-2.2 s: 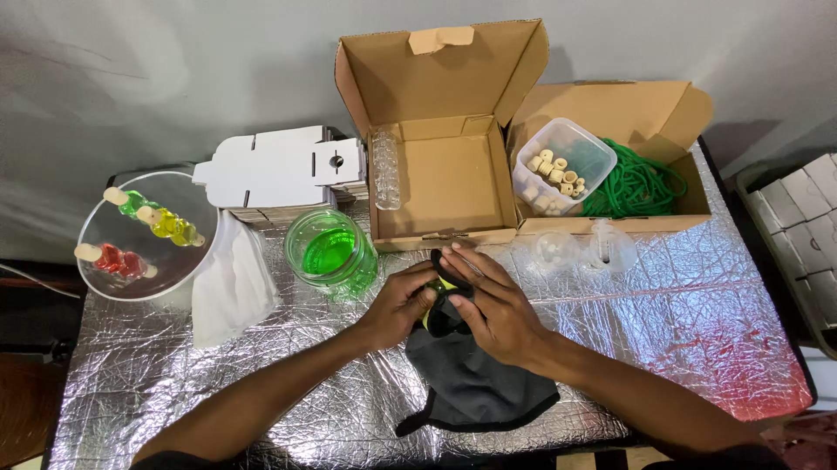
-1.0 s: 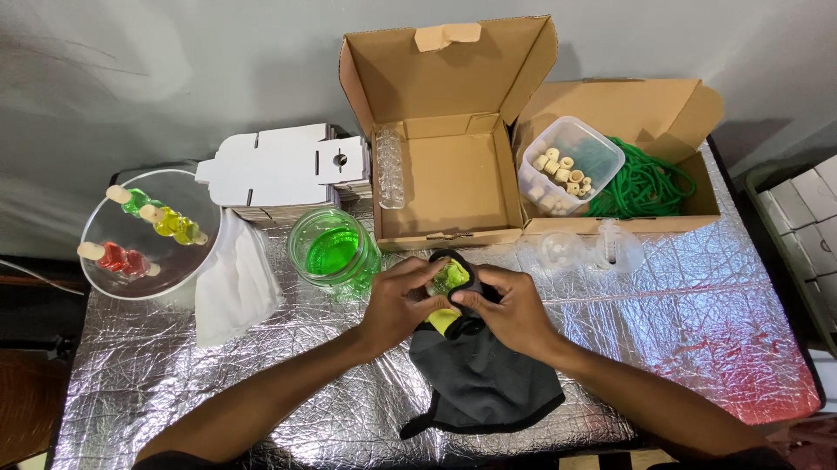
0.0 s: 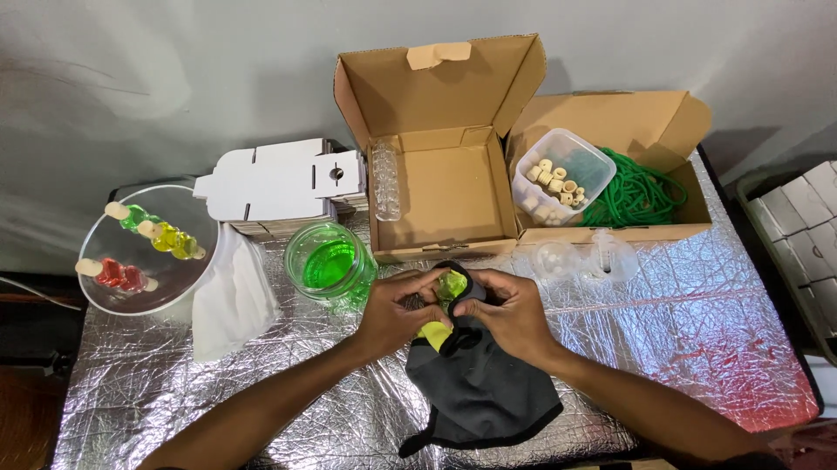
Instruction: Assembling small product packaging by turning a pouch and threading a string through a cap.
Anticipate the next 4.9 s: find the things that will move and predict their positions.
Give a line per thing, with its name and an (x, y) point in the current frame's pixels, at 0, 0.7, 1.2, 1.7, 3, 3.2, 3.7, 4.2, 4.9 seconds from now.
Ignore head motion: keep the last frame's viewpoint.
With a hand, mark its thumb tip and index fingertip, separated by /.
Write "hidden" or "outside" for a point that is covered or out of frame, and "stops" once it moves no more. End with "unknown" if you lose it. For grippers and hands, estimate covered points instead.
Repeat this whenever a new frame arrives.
left hand: (455, 320)/(448, 273) (449, 312)/(448, 258) (454, 320)/(444, 268) (449, 312)/(439, 266) (444, 306)/(440, 263) (447, 312)/(447, 267) (434, 303)/(452, 272) (440, 314)/(450, 279) (421, 290)/(445, 264)
right hand: (451, 307)/(453, 278) (464, 288)/(467, 284) (455, 301)/(450, 298) (458, 304)/(475, 329) (461, 303)/(457, 307) (454, 305)/(448, 268) (444, 305)/(458, 324) (450, 307)/(460, 299) (464, 289)/(465, 307)

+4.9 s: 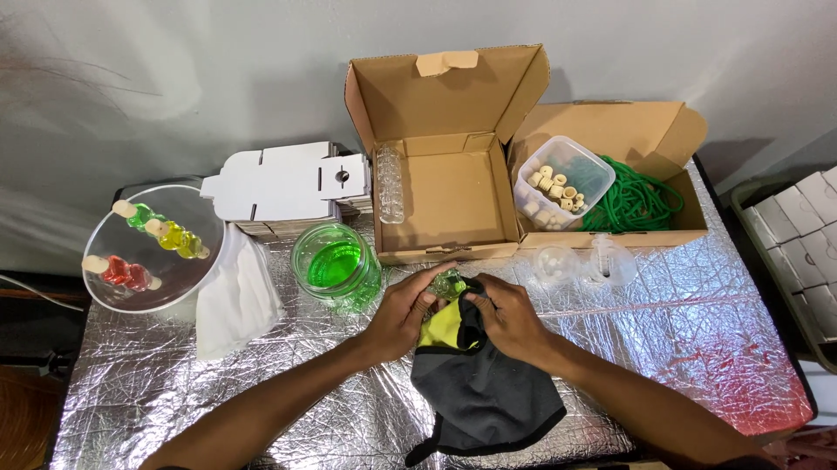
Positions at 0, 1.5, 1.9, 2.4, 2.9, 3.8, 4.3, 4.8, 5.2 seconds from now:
left hand: (428, 289)/(450, 264) (439, 296)/(433, 248) (446, 294)/(437, 241) (445, 292)/(434, 242) (442, 289)/(429, 240) (457, 311)/(447, 251) (445, 292)/(437, 252) (453, 304)/(441, 252) (451, 298)/(436, 255)
right hand: (469, 289)/(469, 307) (449, 312)/(446, 272) (446, 310)/(447, 272) (447, 306)/(450, 272) (455, 313)/(456, 298) (459, 291)/(460, 269) (459, 283)/(461, 289) (470, 276)/(473, 288) (459, 291)/(455, 265)

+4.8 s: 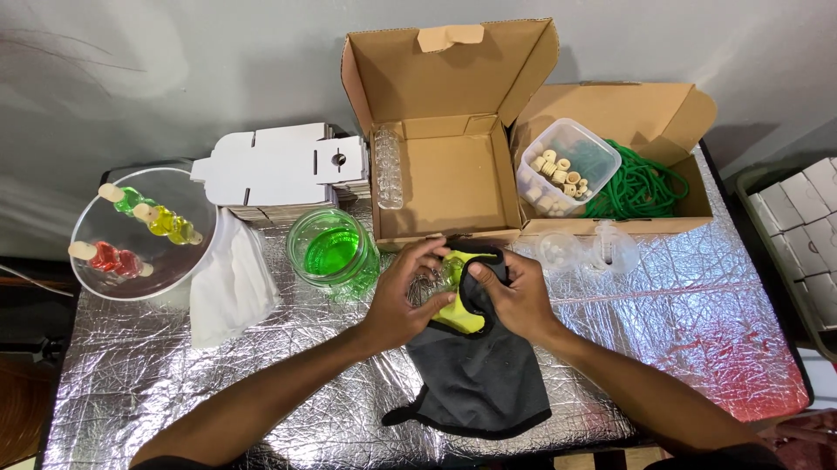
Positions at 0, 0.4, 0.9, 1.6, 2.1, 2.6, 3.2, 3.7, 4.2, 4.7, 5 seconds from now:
dark gray and yellow cloth: (475, 356) (474, 354) (474, 358) (474, 358) (478, 365) (488, 369) (483, 368) (481, 375) (483, 362) (481, 351) (481, 353)
small glass bottle with green liquid: (439, 274) (432, 276) (434, 281) (435, 283) (454, 284) (467, 299) (446, 280) (436, 290) (444, 273) (445, 272) (439, 267)
left hand: (453, 293)/(441, 239) (450, 287)/(435, 242) (455, 297)/(440, 254) (445, 292)/(448, 264) (437, 314)/(463, 305) (461, 325)/(478, 324) (447, 291)/(441, 262) (432, 272)/(440, 254) (444, 291)/(447, 254) (442, 286)/(448, 253) (434, 277)/(444, 246)
right hand: (470, 264)/(474, 276) (459, 280)/(455, 253) (455, 294)/(458, 276) (460, 285)/(473, 288) (457, 280)/(463, 282) (470, 283)/(467, 284) (466, 281)/(458, 264) (457, 298)/(460, 291) (468, 271)/(469, 264) (487, 268)/(481, 267) (477, 268)/(459, 253)

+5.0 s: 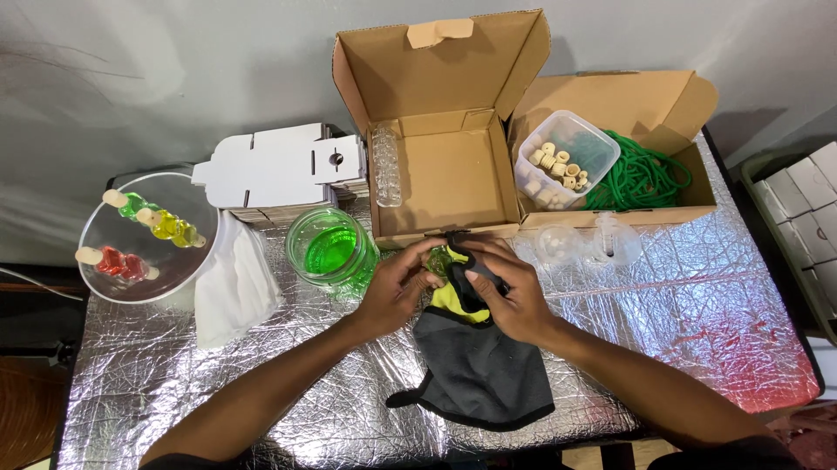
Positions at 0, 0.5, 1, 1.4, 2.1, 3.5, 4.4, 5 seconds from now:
left hand: (432, 274)/(440, 243) (426, 262)/(439, 238) (429, 273)/(440, 255) (437, 282)/(439, 272) (436, 277)/(430, 227) (428, 282)/(426, 225) (422, 275)/(418, 221) (426, 284)/(426, 227)
right hand: (473, 264)/(455, 249) (460, 312)/(439, 270) (442, 318)/(431, 264) (446, 299)/(436, 247) (457, 288)/(442, 243) (454, 304)/(440, 262) (460, 299)/(441, 260) (447, 317)/(426, 277)

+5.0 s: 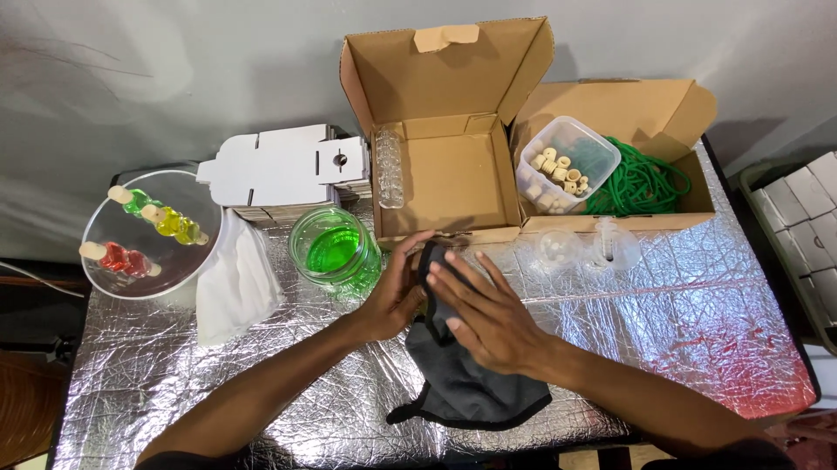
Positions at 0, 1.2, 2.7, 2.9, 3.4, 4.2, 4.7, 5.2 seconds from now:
dark gray and yellow cloth: (468, 352) (473, 354) (480, 349) (484, 344) (475, 350) (480, 358) stops
left hand: (429, 285)/(429, 229) (450, 301)/(462, 273) (440, 283)/(447, 257) (443, 282)/(447, 256) (443, 288)/(450, 266) (449, 288)/(449, 265) stops
right hand: (449, 318)/(428, 278) (506, 254)/(460, 269) (495, 257)/(474, 265) (503, 251)/(479, 255) (481, 264)/(451, 267) (472, 253)/(486, 267) (485, 263)/(492, 280) (486, 280)/(483, 290)

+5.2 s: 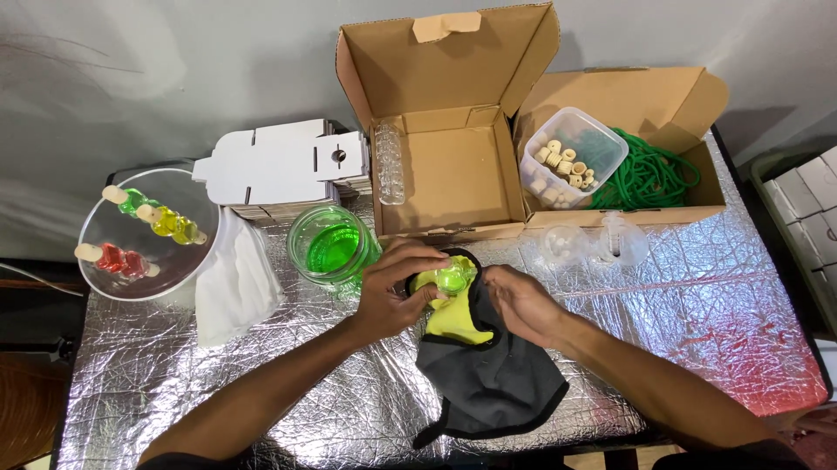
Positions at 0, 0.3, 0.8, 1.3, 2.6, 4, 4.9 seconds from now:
dark gray and yellow cloth: (485, 356) (490, 357) (494, 345) (492, 358) (507, 359) (504, 342) (509, 347)
right hand: (487, 275)/(483, 286) (488, 269)/(492, 278) (490, 258)/(488, 269) (476, 276)/(471, 283) (486, 273)/(493, 285) (497, 251)/(494, 264) (479, 266)/(468, 264)

